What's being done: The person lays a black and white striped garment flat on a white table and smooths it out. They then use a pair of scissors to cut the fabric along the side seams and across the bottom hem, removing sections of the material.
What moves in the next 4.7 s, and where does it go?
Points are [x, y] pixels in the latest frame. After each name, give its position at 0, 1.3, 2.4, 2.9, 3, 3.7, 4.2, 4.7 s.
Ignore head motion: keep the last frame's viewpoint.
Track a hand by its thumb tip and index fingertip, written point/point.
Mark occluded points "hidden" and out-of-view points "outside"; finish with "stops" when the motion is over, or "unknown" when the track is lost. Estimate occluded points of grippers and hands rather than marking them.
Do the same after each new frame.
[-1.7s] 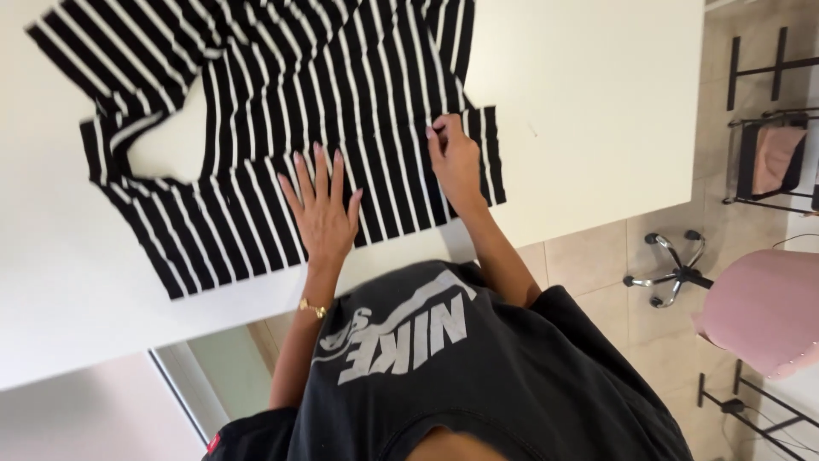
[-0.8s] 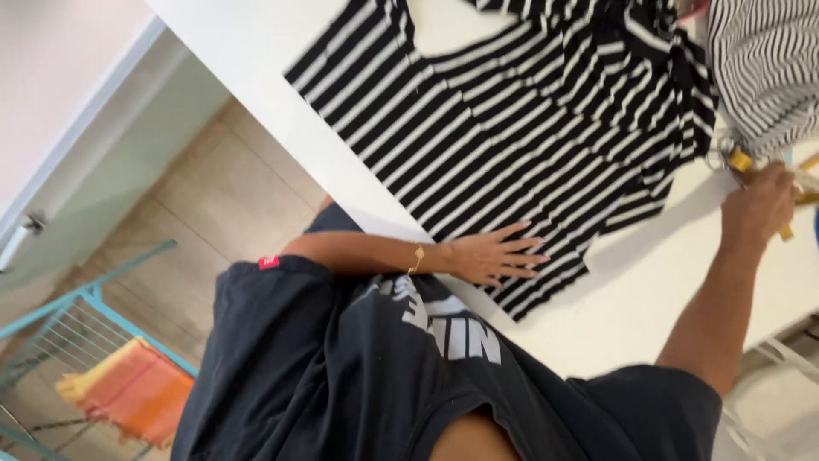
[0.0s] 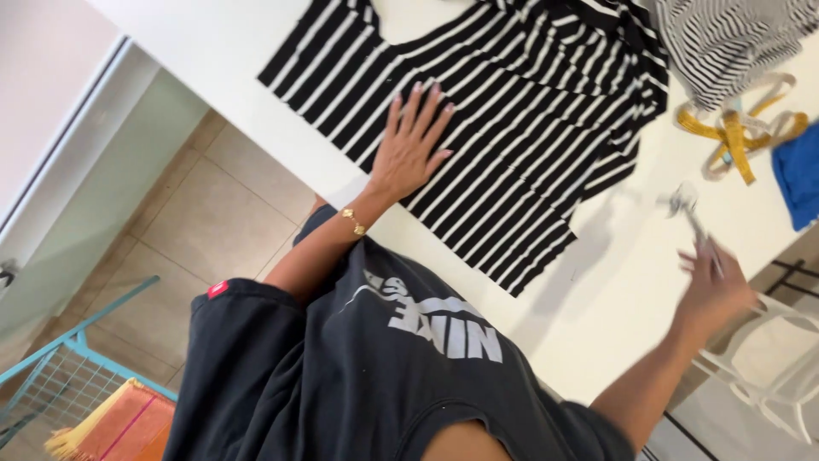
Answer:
black and white striped garment: [493, 122] [410, 126] [400, 141] [399, 140] [401, 140] [400, 137] [403, 134] [406, 131]
metal scissors: [695, 224] [259, 147] [264, 130] [263, 125] [265, 126] [267, 126] [269, 125] [275, 121]
left hand: [454, 149]/[454, 104] [274, 86]/[260, 93] [268, 86]/[256, 95] [270, 86]/[259, 95] [271, 87]/[259, 95] [266, 86]/[253, 95] stops
right hand: [708, 246]/[710, 239] [248, 165]/[250, 137] [230, 118]/[236, 142] [228, 112]/[231, 139] [230, 115]/[233, 142] [234, 119]/[236, 145] [237, 119]/[241, 143] [242, 116]/[250, 140]

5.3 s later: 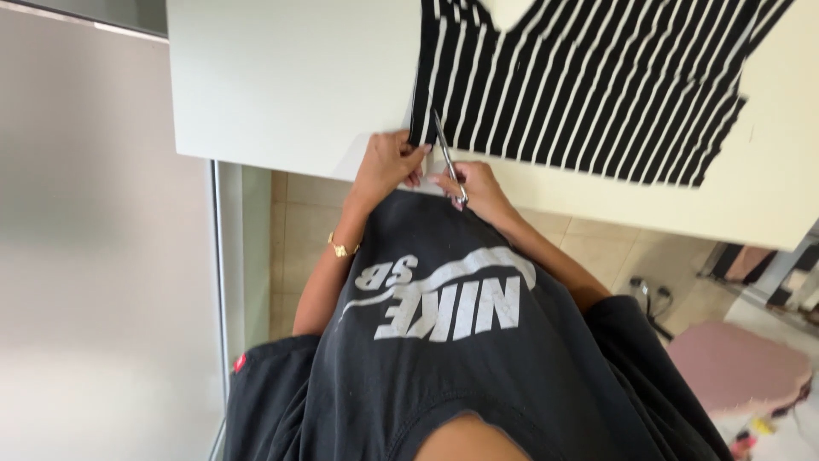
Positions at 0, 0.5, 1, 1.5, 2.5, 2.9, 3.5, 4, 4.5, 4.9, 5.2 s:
black and white striped garment: [589, 83] [596, 74] [607, 62] [606, 52] [598, 47] [601, 42] [566, 35] [566, 35] [600, 46] [614, 54] [630, 64]
metal scissors: [448, 158] [450, 144] [449, 129] [451, 119] [448, 107] [447, 99] [592, 193] outside [662, 126] [676, 128] [716, 111]
triangular striped fabric scrap: hidden hidden hidden hidden [412, 119] [411, 107] [494, 180] [747, 139] [771, 126] stops
left hand: [424, 151]/[419, 164] [434, 160]/[421, 168] [432, 163]/[420, 171] [435, 167]/[422, 173] [429, 152]/[422, 161] [431, 143]/[425, 153] [555, 212]/[553, 208] [640, 179]/[669, 147] [605, 85]/[623, 40] [625, 105]/[638, 59] [595, 90]/[620, 39]
right hand: [431, 178]/[444, 191] [433, 163]/[449, 181] [433, 151]/[451, 169] [434, 145]/[456, 158] [432, 135]/[453, 142] [429, 127]/[454, 135] [560, 197]/[572, 191] outside [642, 124]/[676, 114] [649, 129]/[697, 107] [688, 115]/[751, 75]

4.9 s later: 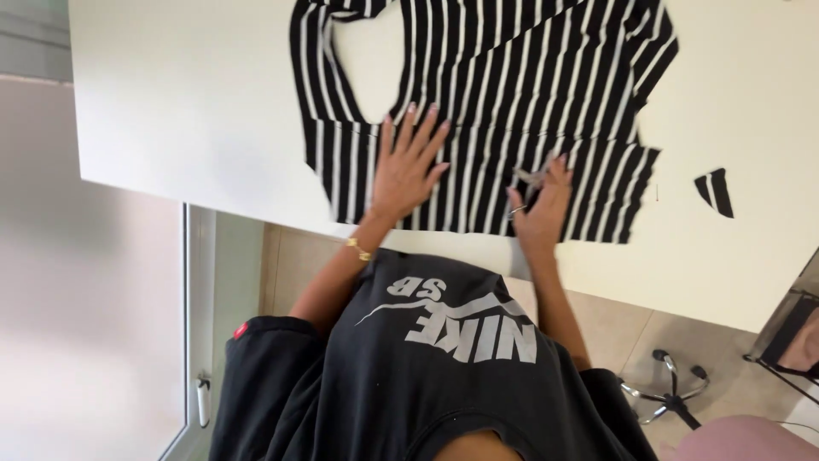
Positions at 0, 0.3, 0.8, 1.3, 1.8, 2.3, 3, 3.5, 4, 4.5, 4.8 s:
black and white striped garment: [486, 115] [495, 124] [483, 154] [411, 182] [402, 184] [398, 185] [397, 185] [397, 182] [391, 180] stops
metal scissors: [529, 186] [555, 171] [385, 223] [314, 232] [310, 221] [309, 221] [314, 225] [316, 225] [318, 227] [317, 220] [316, 219]
left hand: [451, 162]/[449, 121] [419, 147]/[405, 104] [309, 163]/[309, 144] [311, 181]/[314, 185] [307, 183]/[311, 187] [309, 182]/[312, 185] [308, 182]/[310, 185] [308, 183]/[310, 185] [301, 170]/[307, 173] [303, 174]/[305, 177] [307, 178]/[309, 178]
right hand: [504, 185]/[544, 166] [535, 173]/[576, 137] [364, 247]/[371, 228] [292, 242]/[302, 238] [287, 227]/[295, 230] [285, 228]/[291, 233] [289, 238]/[296, 244] stops

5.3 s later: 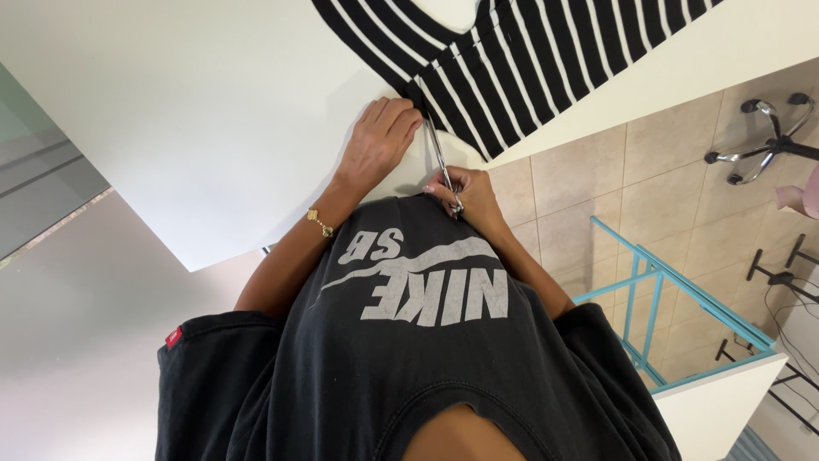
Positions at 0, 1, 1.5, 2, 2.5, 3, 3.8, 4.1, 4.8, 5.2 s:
black and white striped garment: [518, 58] [504, 70] [502, 70] [499, 73] [495, 79] [495, 80] [498, 76] [499, 74] stops
left hand: [419, 118]/[418, 117] [419, 112]/[416, 118] [399, 99]/[397, 90] [420, 90]/[405, 94] [430, 105]/[408, 90] [426, 116]/[406, 94] [420, 117]/[399, 102] [419, 117]/[397, 105] [419, 117]/[395, 108] [418, 119]/[395, 111]

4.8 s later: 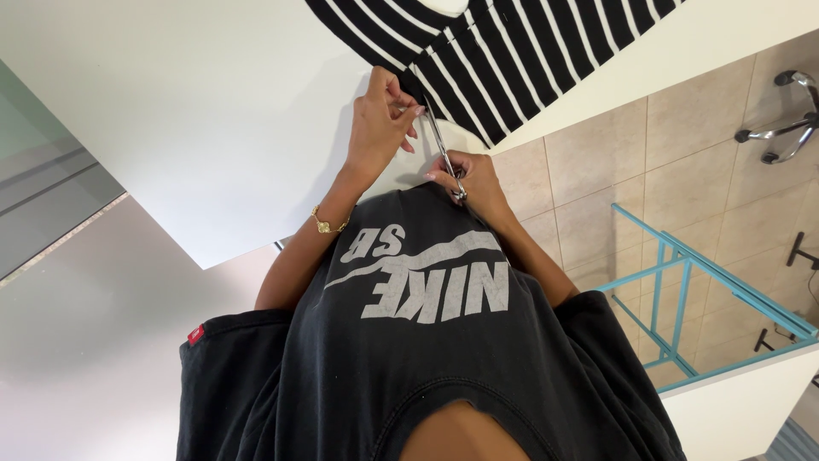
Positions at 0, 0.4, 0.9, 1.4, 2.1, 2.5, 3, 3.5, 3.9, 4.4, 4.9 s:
black and white striped garment: [502, 58] [503, 55] [508, 48] [516, 43] [519, 36] [524, 29] outside outside stops
metal scissors: [440, 149] [439, 145] [438, 140] [434, 131] [433, 117] [429, 108] [432, 108] [687, 86] [759, 93] [747, 66] [537, 92]
small black fabric scrap: hidden hidden hidden hidden hidden hidden [417, 94] outside outside outside hidden
left hand: [418, 107]/[393, 99] [417, 108]/[393, 102] [416, 110]/[390, 102] [416, 110]/[389, 103] [418, 113]/[398, 106] [418, 115]/[398, 107] [412, 110]/[390, 102] outside outside outside [378, 25]/outside
right hand: [423, 173]/[437, 180] [421, 170]/[433, 177] [421, 164]/[434, 173] [417, 157]/[428, 165] [411, 135]/[425, 148] [409, 130]/[425, 144] [415, 131]/[424, 138] [660, 91]/[648, 99] [736, 94]/[721, 102] [710, 71]/[721, 63] [524, 118]/[520, 94]

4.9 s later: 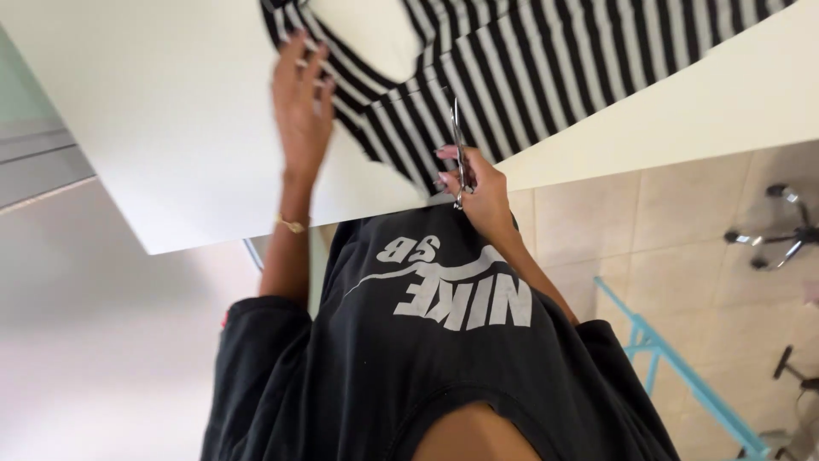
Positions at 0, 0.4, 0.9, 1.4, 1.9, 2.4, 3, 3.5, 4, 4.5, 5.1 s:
black and white striped garment: [512, 77] [512, 77] [495, 106] [473, 121] [468, 130] [469, 130] [473, 130] [479, 126] [486, 121] [485, 119] [476, 66]
metal scissors: [459, 154] [433, 170] [383, 194] [372, 188] [374, 181] [377, 179] [377, 175] [372, 169] [370, 159] [372, 156] [504, 152]
left hand: [327, 71]/[320, 44] [357, 152]/[357, 138] [362, 153]/[360, 148] [364, 148]/[360, 146] [348, 144]/[351, 152] [348, 143]/[351, 149] [345, 144]/[349, 149] [342, 145]/[346, 150] [348, 153]/[350, 153] [351, 157]/[352, 156] outside
right hand: [445, 174]/[444, 153] [404, 190]/[416, 172] [365, 224]/[371, 216] [353, 210]/[358, 213] [349, 210]/[360, 207] [352, 204]/[364, 202] [352, 197]/[366, 199] [348, 188]/[361, 193] [343, 178]/[359, 184] [341, 177]/[362, 182] [475, 136]/[507, 112]

